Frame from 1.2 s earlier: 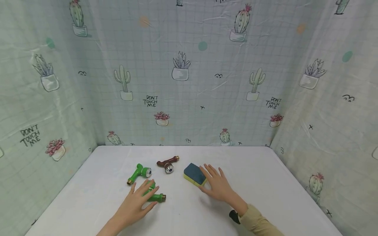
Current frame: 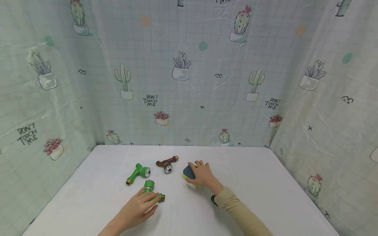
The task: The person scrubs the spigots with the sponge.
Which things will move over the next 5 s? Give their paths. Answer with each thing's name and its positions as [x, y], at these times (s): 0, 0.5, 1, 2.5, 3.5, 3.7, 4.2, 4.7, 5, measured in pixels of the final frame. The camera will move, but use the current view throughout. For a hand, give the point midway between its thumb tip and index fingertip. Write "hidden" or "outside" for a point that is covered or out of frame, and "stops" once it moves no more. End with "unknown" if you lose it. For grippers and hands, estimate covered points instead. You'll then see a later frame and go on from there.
blue and yellow sponge: [194, 175] [194, 175] [195, 174] [216, 194] [214, 189] [210, 186] [200, 184] [199, 181] [195, 185]
green spigot: [150, 194] [150, 194] [150, 194] [151, 194] [163, 176] [170, 175] [186, 177] [186, 186] [183, 186]
left hand: [158, 203] [158, 204] [157, 201] [152, 194] [164, 181] [169, 179] [184, 181] [177, 176] [176, 174]
right hand: [186, 172] [186, 173] [189, 171] [210, 194] [207, 188] [203, 185] [193, 181] [193, 180] [187, 187]

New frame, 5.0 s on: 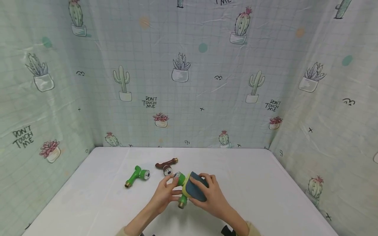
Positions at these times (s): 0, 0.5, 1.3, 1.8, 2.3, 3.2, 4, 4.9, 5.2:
blue and yellow sponge: [196, 187] [199, 184] [196, 182] [194, 191] [205, 175] [200, 180] [204, 170] [202, 176] [202, 187]
green spigot: [183, 189] [183, 187] [180, 185] [179, 182] [184, 185] [182, 182] [184, 181] [186, 180] [184, 174]
left hand: [176, 176] [177, 175] [173, 173] [170, 175] [174, 177] [172, 173] [175, 174] [174, 172] [172, 169]
right hand: [188, 190] [191, 186] [191, 189] [192, 197] [197, 179] [196, 184] [198, 173] [197, 180] [196, 189]

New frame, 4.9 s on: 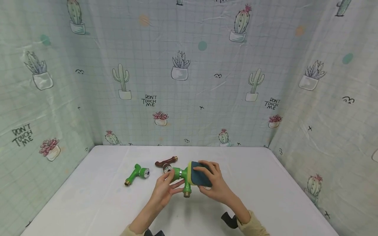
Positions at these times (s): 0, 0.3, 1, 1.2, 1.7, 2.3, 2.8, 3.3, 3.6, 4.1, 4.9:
blue and yellow sponge: [201, 174] [201, 185] [206, 174] [205, 175] [199, 183] [212, 171] [208, 167] [203, 173] [206, 166] [198, 187] [202, 183]
green spigot: [185, 178] [183, 172] [188, 172] [185, 174] [183, 180] [185, 182] [187, 183] [184, 180] [185, 183] [179, 173] [179, 174]
left hand: [173, 170] [171, 167] [176, 168] [176, 166] [179, 172] [177, 171] [181, 173] [175, 171] [176, 174] [171, 166] [170, 167]
right hand: [196, 178] [195, 187] [203, 174] [200, 178] [194, 186] [205, 175] [201, 170] [197, 175] [200, 169] [191, 190] [194, 185]

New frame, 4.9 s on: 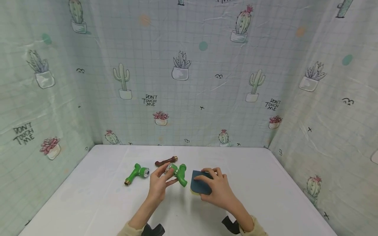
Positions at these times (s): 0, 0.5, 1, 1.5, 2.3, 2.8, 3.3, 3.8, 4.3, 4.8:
blue and yellow sponge: [202, 183] [197, 179] [199, 180] [206, 171] [203, 174] [207, 181] [208, 175] [208, 176] [206, 177] [205, 180]
green spigot: [180, 174] [181, 179] [180, 179] [181, 185] [179, 185] [178, 179] [180, 177] [182, 185] [208, 202] [202, 204]
left hand: [171, 167] [174, 171] [173, 171] [174, 173] [172, 173] [168, 169] [169, 169] [181, 180] [189, 195] [197, 196]
right hand: [195, 185] [192, 183] [196, 185] [202, 176] [201, 179] [205, 187] [204, 180] [202, 181] stops

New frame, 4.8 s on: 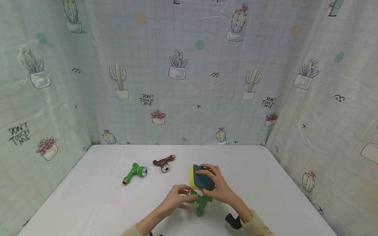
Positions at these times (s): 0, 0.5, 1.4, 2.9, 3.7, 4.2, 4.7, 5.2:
blue and yellow sponge: [202, 178] [214, 177] [210, 172] [199, 176] [195, 177] [199, 173] [195, 178] [197, 180]
green spigot: [200, 201] [188, 195] [180, 180] [183, 197] [186, 200] [180, 188] [179, 184] [176, 182]
left hand: [195, 194] [182, 189] [171, 176] [184, 190] [186, 193] [180, 180] [179, 175] [173, 175]
right hand: [198, 181] [209, 180] [205, 177] [194, 178] [190, 179] [194, 175] [187, 182] [190, 189]

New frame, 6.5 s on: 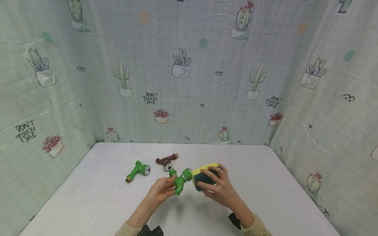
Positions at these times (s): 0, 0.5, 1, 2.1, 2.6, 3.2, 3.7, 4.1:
blue and yellow sponge: [206, 177] [204, 175] [202, 175] [201, 170] [203, 180] [204, 175] [204, 178] [201, 179]
green spigot: [180, 180] [185, 184] [187, 189] [181, 182] [179, 180] [182, 182] [182, 187] [182, 191]
left hand: [176, 178] [182, 179] [190, 187] [180, 173] [174, 173] [178, 177] [176, 177] [184, 188]
right hand: [198, 188] [198, 183] [195, 182] [195, 175] [197, 190] [197, 187] [197, 184] [195, 184]

